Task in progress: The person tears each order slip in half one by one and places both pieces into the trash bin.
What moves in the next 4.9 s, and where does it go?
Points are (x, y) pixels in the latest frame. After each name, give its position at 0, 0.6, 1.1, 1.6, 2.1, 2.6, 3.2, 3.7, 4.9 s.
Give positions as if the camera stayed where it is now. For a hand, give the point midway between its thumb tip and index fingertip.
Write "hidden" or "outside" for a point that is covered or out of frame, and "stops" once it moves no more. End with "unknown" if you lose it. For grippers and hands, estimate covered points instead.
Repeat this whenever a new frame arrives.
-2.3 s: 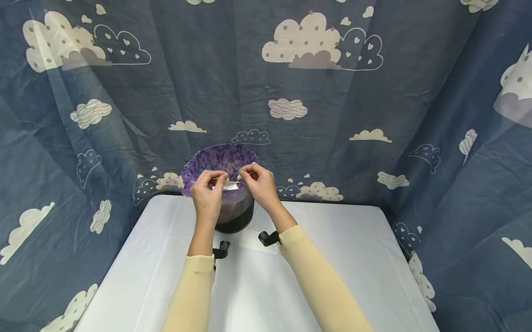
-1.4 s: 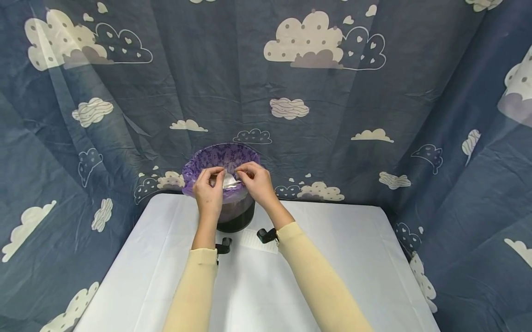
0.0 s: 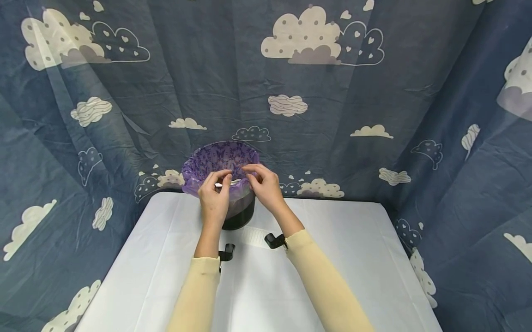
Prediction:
left hand: (239, 173) (257, 191) (264, 205) (266, 216) (267, 224) (268, 229) stops
right hand: (253, 171) (267, 189) (274, 204) (277, 215) (275, 224) (275, 229) (272, 231) stops

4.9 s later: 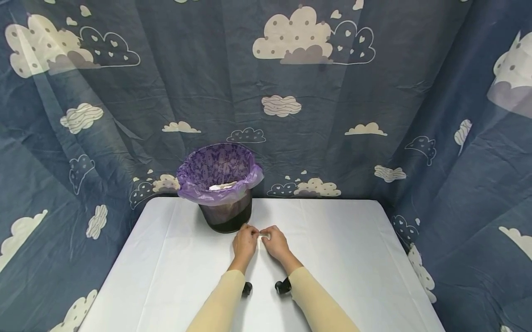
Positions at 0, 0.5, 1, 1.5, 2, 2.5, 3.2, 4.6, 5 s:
white paper order slip: (260, 239) (261, 241) (266, 244) (272, 238) (276, 233) (276, 232) (275, 232) (266, 224) (259, 230)
left hand: (266, 232) (268, 233) (273, 233) (279, 227) (282, 222) (282, 221) (282, 220) (271, 218) (264, 217)
right hand: (269, 234) (270, 233) (275, 234) (282, 227) (285, 223) (284, 221) (284, 221) (291, 220) (295, 220)

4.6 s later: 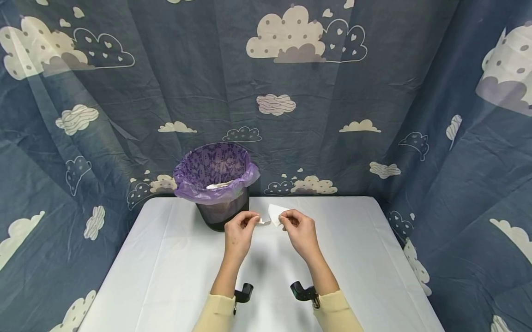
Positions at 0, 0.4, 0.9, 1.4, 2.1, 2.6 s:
white paper order slip: (262, 221) (255, 227) (251, 222) (237, 196) (217, 177) hidden
torn white order slip half: (278, 215) (283, 222) (280, 220) (258, 189) (231, 175) hidden
left hand: (267, 215) (261, 215) (255, 211) (240, 187) (221, 170) (223, 171)
right hand: (287, 217) (292, 217) (287, 211) (265, 183) (238, 169) (237, 170)

